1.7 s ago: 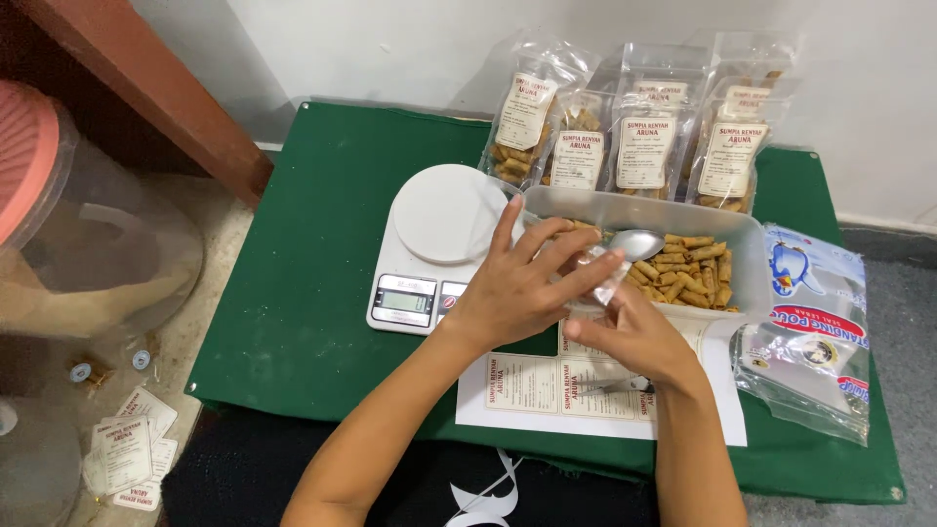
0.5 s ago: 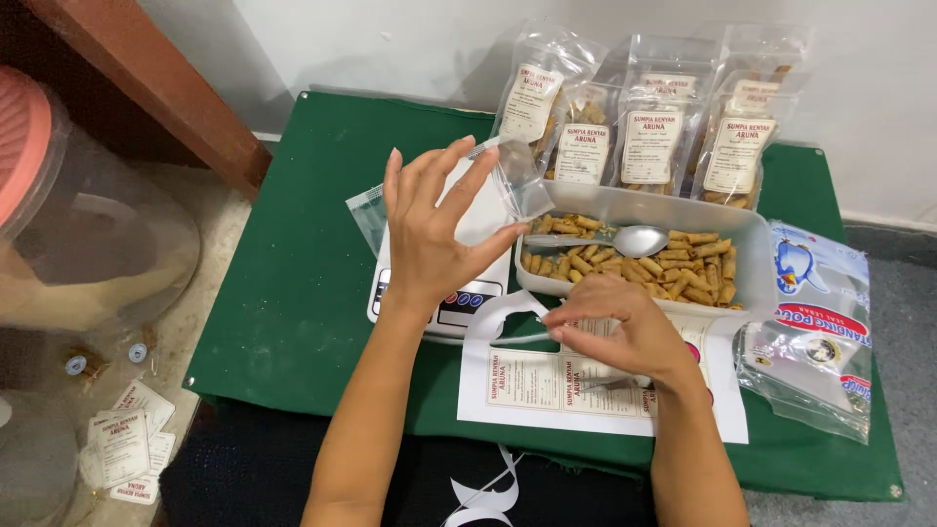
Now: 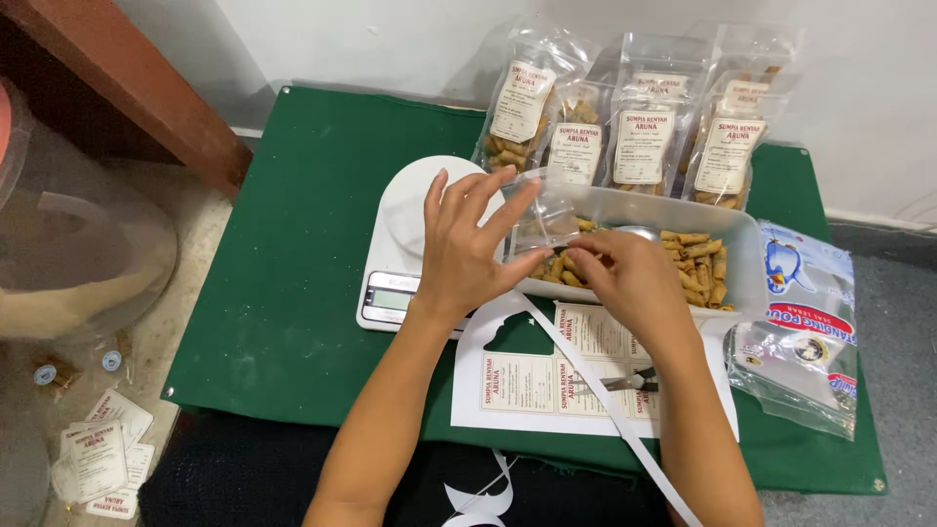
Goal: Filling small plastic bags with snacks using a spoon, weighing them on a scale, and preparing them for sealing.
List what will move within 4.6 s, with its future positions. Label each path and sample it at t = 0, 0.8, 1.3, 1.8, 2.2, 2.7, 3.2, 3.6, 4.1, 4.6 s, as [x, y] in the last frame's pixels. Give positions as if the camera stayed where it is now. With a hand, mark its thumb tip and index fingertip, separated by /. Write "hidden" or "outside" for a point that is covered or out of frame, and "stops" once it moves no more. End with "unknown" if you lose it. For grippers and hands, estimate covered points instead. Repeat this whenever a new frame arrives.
metal spoon: [612, 236] [629, 237] [690, 199] [693, 237] [695, 225] [673, 227] [668, 224] [653, 230] [671, 218] [582, 225]
right hand: [573, 257]/[568, 247] [546, 263]/[557, 262] [757, 185]/[755, 182] [743, 202]/[745, 192] [756, 200]/[757, 195] [729, 202]/[731, 201] [720, 204]/[726, 198] [703, 204]/[707, 198] [743, 200]/[754, 203] [628, 220]/[642, 218]

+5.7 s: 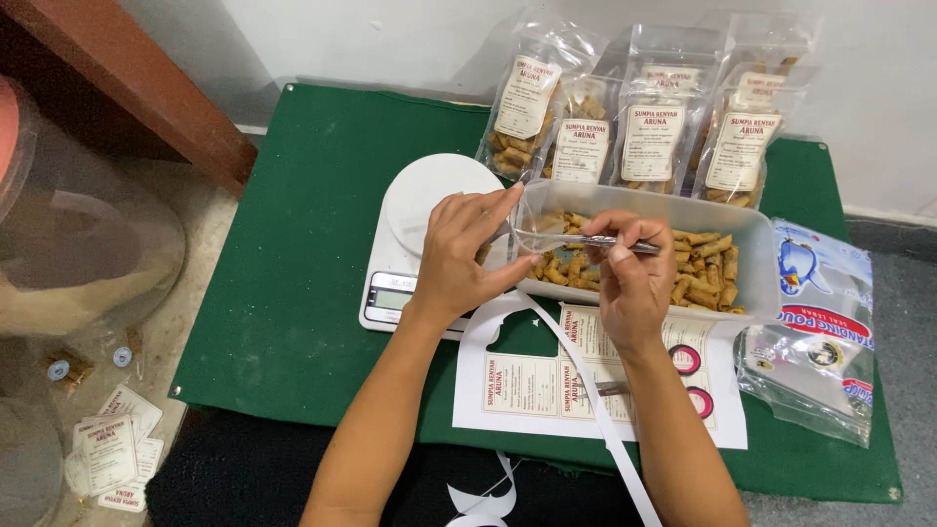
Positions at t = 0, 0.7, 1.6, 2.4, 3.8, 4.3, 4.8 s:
metal spoon: [564, 239] [635, 218] [641, 215] [657, 228] [627, 223] [639, 222] [626, 219]
right hand: [622, 244]/[634, 242] [718, 209]/[725, 205] [654, 210]/[650, 210] [717, 202]/[711, 196] [687, 201]/[684, 194] [700, 202]/[702, 195] [684, 202]/[682, 194]

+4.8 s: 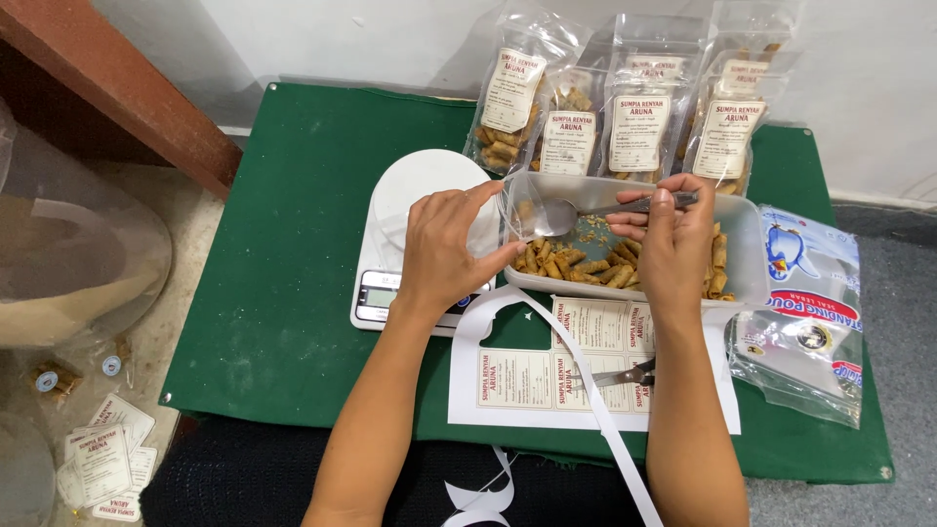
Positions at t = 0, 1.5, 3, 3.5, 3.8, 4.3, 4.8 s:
metal spoon: [613, 209] [675, 201] [613, 214] [599, 216] [600, 221] [646, 211] [636, 207]
right hand: [670, 191]/[668, 183] [744, 197]/[757, 193] [653, 202]/[656, 196] [656, 199]/[662, 189] [665, 197]/[672, 190] [707, 191]/[720, 193] [699, 191]/[711, 192]

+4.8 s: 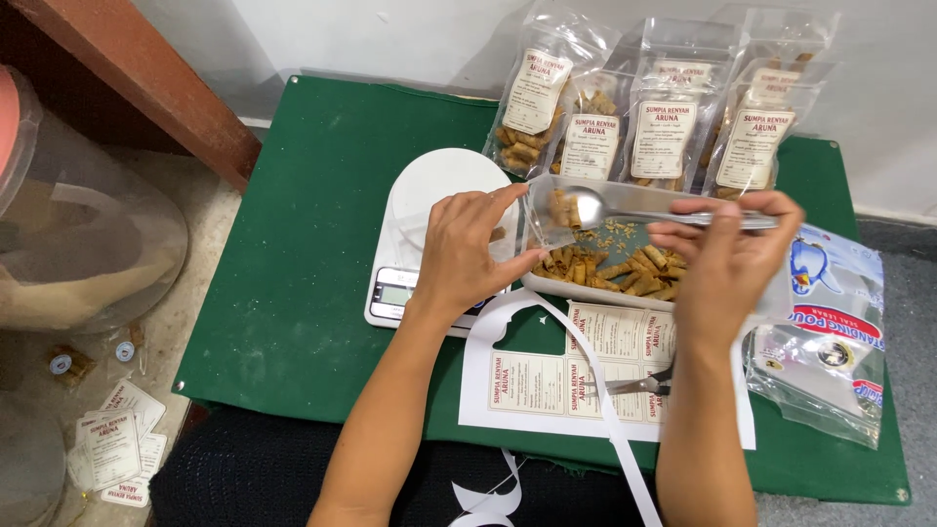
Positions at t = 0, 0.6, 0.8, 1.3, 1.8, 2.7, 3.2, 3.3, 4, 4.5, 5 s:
metal spoon: [663, 217] [602, 223] [564, 237] [677, 209] [651, 217] [626, 222] [644, 217] [664, 215] [588, 222] [583, 236] [664, 231]
right hand: [730, 203]/[742, 204] [675, 218]/[681, 221] [616, 229]/[626, 229] [745, 196]/[753, 192] [712, 202]/[715, 192] [689, 204]/[690, 198] [718, 200]/[726, 194] [726, 200]/[736, 201] [649, 225]/[652, 225] [636, 228]/[650, 224] [734, 204]/[754, 185]

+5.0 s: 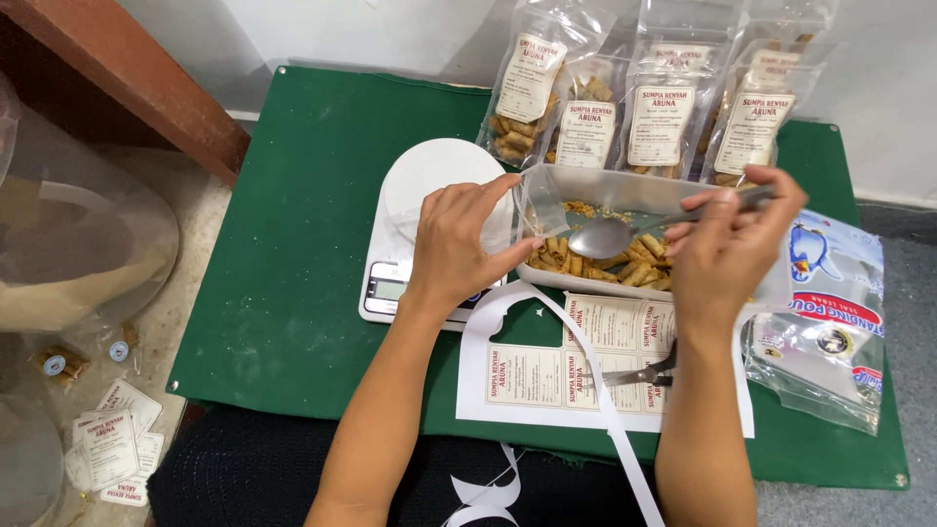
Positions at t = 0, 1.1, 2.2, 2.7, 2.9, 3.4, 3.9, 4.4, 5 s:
metal spoon: [663, 221] [651, 209] [632, 211] [671, 197] [678, 203] [671, 226] [625, 230] [619, 220] [616, 222]
right hand: [736, 192]/[756, 172] [710, 187]/[727, 193] [694, 203]/[714, 207] [749, 189]/[764, 195] [758, 184]/[768, 190] [737, 184]/[741, 175] [685, 192]/[692, 182] [679, 194]/[691, 186] [673, 194]/[676, 187]

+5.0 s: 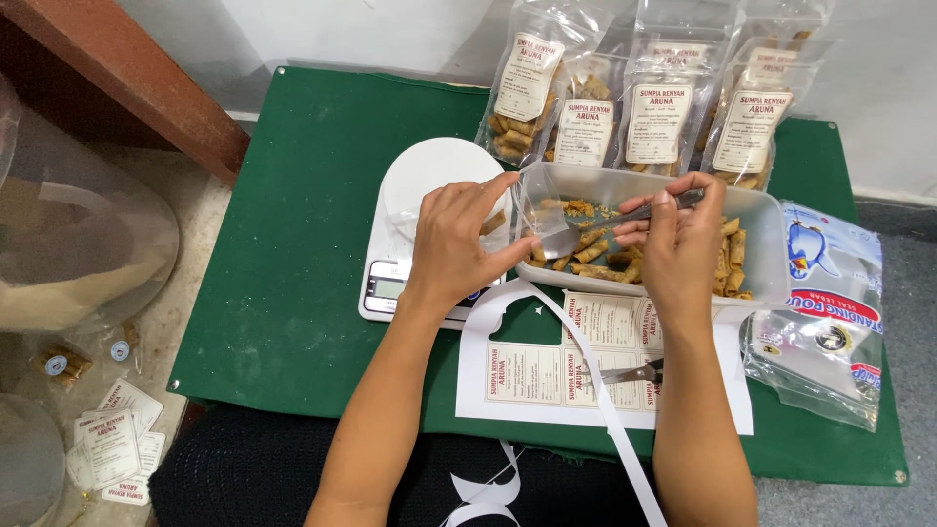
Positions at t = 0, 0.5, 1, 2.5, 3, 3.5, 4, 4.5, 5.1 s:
metal spoon: [615, 221] [608, 227] [621, 228] [643, 201] [652, 204] [645, 216] [609, 221] stops
right hand: [671, 193]/[674, 186] [666, 196]/[671, 188] [680, 192]/[689, 182] [701, 200]/[717, 206] [744, 204]/[758, 206] [699, 189]/[716, 175] [665, 195]/[675, 184] [665, 192]/[669, 186] [665, 190]/[680, 185]

